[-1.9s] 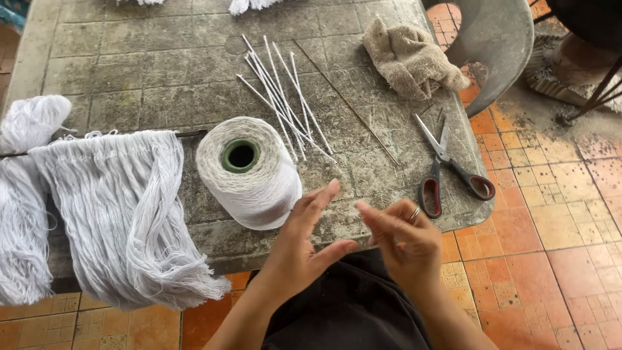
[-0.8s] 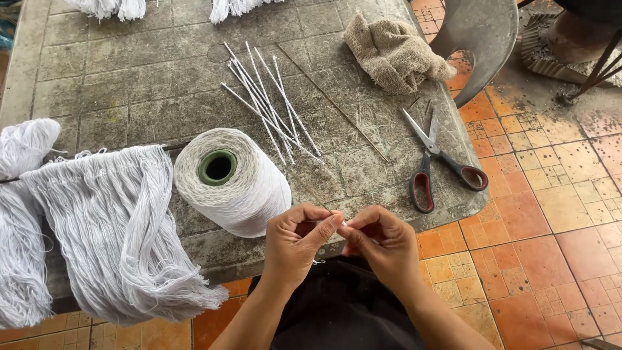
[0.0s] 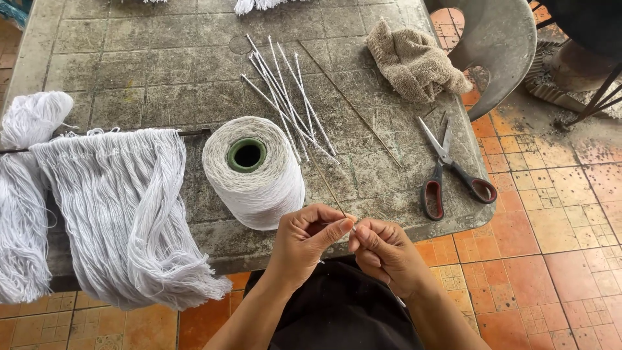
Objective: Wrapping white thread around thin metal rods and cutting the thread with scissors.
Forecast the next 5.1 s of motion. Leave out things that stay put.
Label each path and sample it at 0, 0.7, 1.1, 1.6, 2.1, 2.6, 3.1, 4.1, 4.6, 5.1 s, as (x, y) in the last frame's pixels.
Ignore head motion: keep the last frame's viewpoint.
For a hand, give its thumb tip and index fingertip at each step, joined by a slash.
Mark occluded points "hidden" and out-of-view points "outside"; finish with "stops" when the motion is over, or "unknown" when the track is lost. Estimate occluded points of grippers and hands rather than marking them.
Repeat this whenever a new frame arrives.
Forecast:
thin rod partly wrapped in white thread: (348, 218) (349, 214) (348, 214) (329, 191) (319, 188) (319, 194) (340, 233) (327, 206) (326, 205) (339, 207)
strand of white thread: (331, 260) (326, 261) (323, 265) (319, 268) (316, 264) (312, 261) (314, 260) (318, 259) (350, 218) (359, 222)
left hand: (350, 226)/(350, 226) (347, 218)/(348, 218) (350, 220)/(350, 216) (348, 218)/(350, 213) (343, 215)/(345, 213) (341, 217)/(351, 208) (345, 235)/(335, 241) (344, 225)/(347, 222) (353, 231)/(354, 235) (352, 231)/(357, 234)
right hand: (360, 228)/(353, 250) (349, 235)/(354, 227) (361, 225)/(351, 242) (360, 225)/(348, 234) (354, 224)/(351, 225) (354, 228)/(343, 243) (349, 242)/(347, 265) (357, 241)/(350, 237) (358, 226)/(356, 215) (366, 228)/(370, 217)

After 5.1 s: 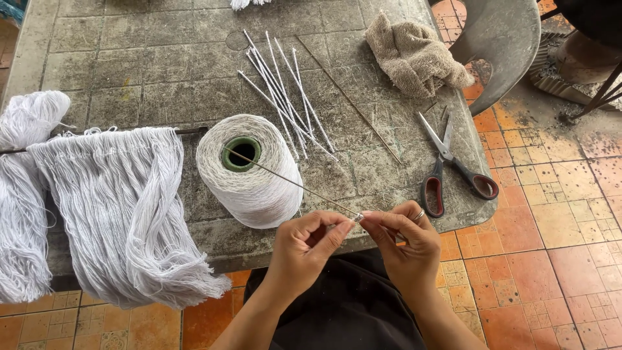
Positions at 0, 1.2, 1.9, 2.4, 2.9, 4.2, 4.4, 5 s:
thin rod partly wrapped in white thread: (335, 204) (340, 204) (340, 207) (342, 210) (356, 215) (343, 215) (346, 225) (346, 218)
strand of white thread: (356, 220) (362, 222) (358, 224) (359, 225) (360, 228) hidden hidden (325, 247)
left hand: (349, 229)/(353, 232) (355, 223)/(363, 217) (355, 226)/(356, 236) (358, 234)/(357, 244) (356, 229)/(362, 229) (355, 225)/(366, 226) (356, 226)/(325, 231) (343, 221)/(328, 230)
right hand: (363, 225)/(367, 215) (367, 233)/(370, 221) (364, 233)/(366, 221) (367, 230)/(371, 223) (371, 232)/(364, 235) (366, 236)/(357, 260) (359, 236)/(352, 262) (365, 236)/(358, 262)

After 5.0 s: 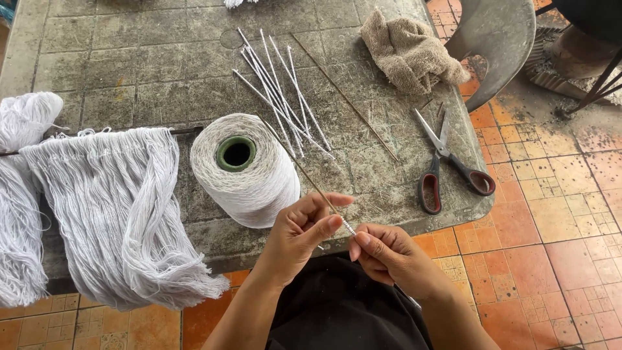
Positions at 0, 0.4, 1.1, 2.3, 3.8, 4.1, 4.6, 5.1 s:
thin rod partly wrapped in white thread: (341, 217) (341, 203) (344, 209) (425, 202) (345, 218) (350, 234) (347, 227) (348, 225)
strand of white thread: (321, 246) hidden hidden (363, 229) (330, 223) (327, 222) (321, 220) (336, 218)
left hand: (338, 220)/(323, 229) (341, 217)/(344, 211) (350, 219)/(359, 208) (334, 276)/(327, 211) (349, 227)/(358, 203) (352, 228)/(341, 235) (348, 221)/(324, 229) (350, 217)/(332, 222)
right hand: (361, 235)/(354, 260) (359, 226)/(355, 215) (358, 224)/(356, 232) (421, 213)/(413, 189) (365, 236)/(355, 255) (357, 241)/(346, 256) (359, 235)/(351, 256) (353, 233)/(345, 236)

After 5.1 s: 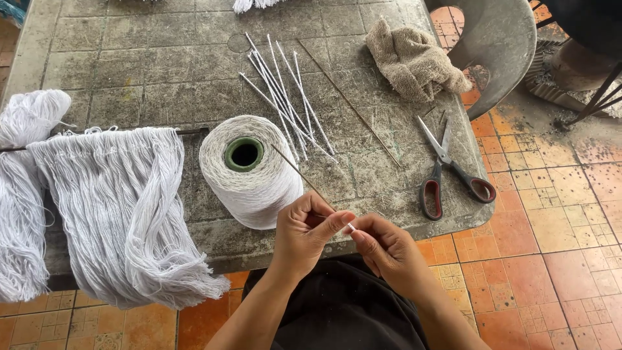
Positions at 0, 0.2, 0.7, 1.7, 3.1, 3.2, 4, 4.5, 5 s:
thin rod partly wrapped in white thread: (350, 227) (353, 224) (377, 218) (514, 208) (467, 220) (465, 225) (574, 182) outside (520, 190)
strand of white thread: (338, 219) (344, 218) (358, 217) (404, 233) (382, 224) (389, 224) (397, 218) (375, 129) (391, 278)
left hand: (352, 218)/(334, 223) (340, 214)/(333, 227) (347, 220)/(355, 226) (372, 257)/(378, 263) (374, 215)/(361, 220) (387, 209)/(371, 215) (297, 254)/(300, 270) (142, 120)/(144, 116) (298, 309)/(350, 263)
right hand: (355, 234)/(346, 237) (354, 234)/(356, 242) (371, 223)/(373, 222) (457, 207)/(442, 197) (414, 241)/(409, 238) (405, 245)/(404, 245) (582, 159)/(579, 147) outside/(620, 144) (476, 175)/(477, 161)

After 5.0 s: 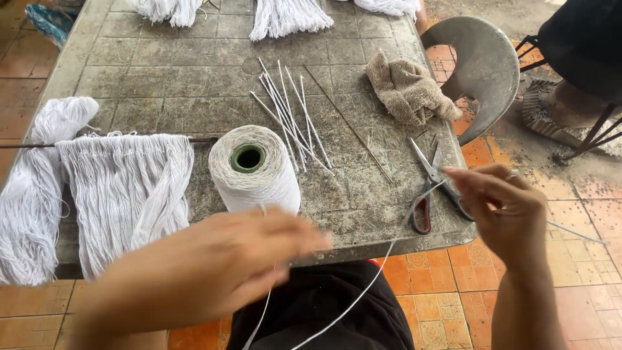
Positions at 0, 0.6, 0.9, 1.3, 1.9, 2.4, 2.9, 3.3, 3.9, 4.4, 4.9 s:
thin rod partly wrapped in white thread: (491, 199) (433, 220) (432, 217) (442, 226) (430, 235) (425, 224) (510, 199) (425, 219) (445, 210) (481, 204) (440, 200)
strand of white thread: (374, 277) (303, 246) (390, 271) (369, 195) (377, 214) (339, 233) (362, 229) (343, 254) (398, 262) (331, 217) (317, 237)
left hand: (283, 278)/(331, 243) (361, 191)/(360, 213) (380, 308)/(383, 320) (360, 175)/(362, 188) (364, 193)/(363, 206) (364, 243)/(363, 256) (347, 257)/(347, 203) (389, 227)/(388, 248) (385, 304)/(388, 310) (383, 303)/(393, 295) (444, 321)/(444, 316)
right hand: (454, 186)/(454, 173) (394, 233)/(387, 233) (403, 225)/(394, 219) (395, 240)/(393, 240) (399, 247)/(396, 249) (399, 230)/(400, 231) (457, 198)/(454, 189) (416, 226)/(409, 216) (407, 219)/(408, 216) (438, 201)/(430, 190) (418, 203)/(412, 195)

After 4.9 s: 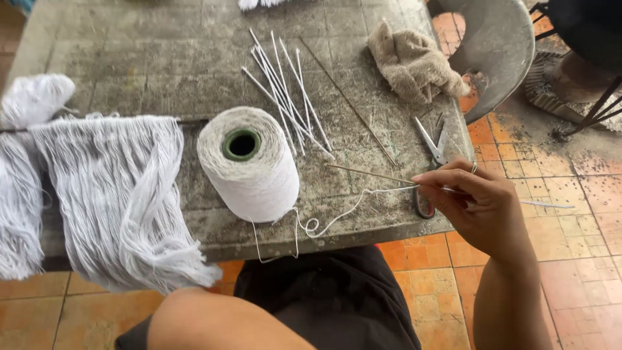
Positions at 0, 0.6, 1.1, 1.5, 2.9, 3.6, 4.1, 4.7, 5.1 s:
thin rod partly wrapped in white thread: (449, 189) (444, 220) (463, 206) (466, 209) (444, 215) (449, 213) (443, 209) (449, 200) (469, 205)
strand of white thread: (316, 229) (336, 246) (404, 254) (402, 216) (308, 209) (384, 204) (376, 200) (392, 237) (389, 196)
left hand: (459, 328)/(457, 320) (393, 222)/(389, 240) (386, 278)/(388, 284) (394, 219)/(389, 237) (374, 233)/(369, 244) (372, 197)/(365, 212) (361, 195)/(359, 211) (383, 268)/(378, 277) (374, 189)/(371, 206)
right hand: (425, 191)/(419, 183) (429, 223)/(430, 220) (419, 212)/(415, 208) (420, 214)/(417, 213) (408, 232)/(402, 230) (399, 228)/(396, 230) (394, 223)/(388, 223) (402, 209)/(402, 209) (411, 215)/(404, 215)

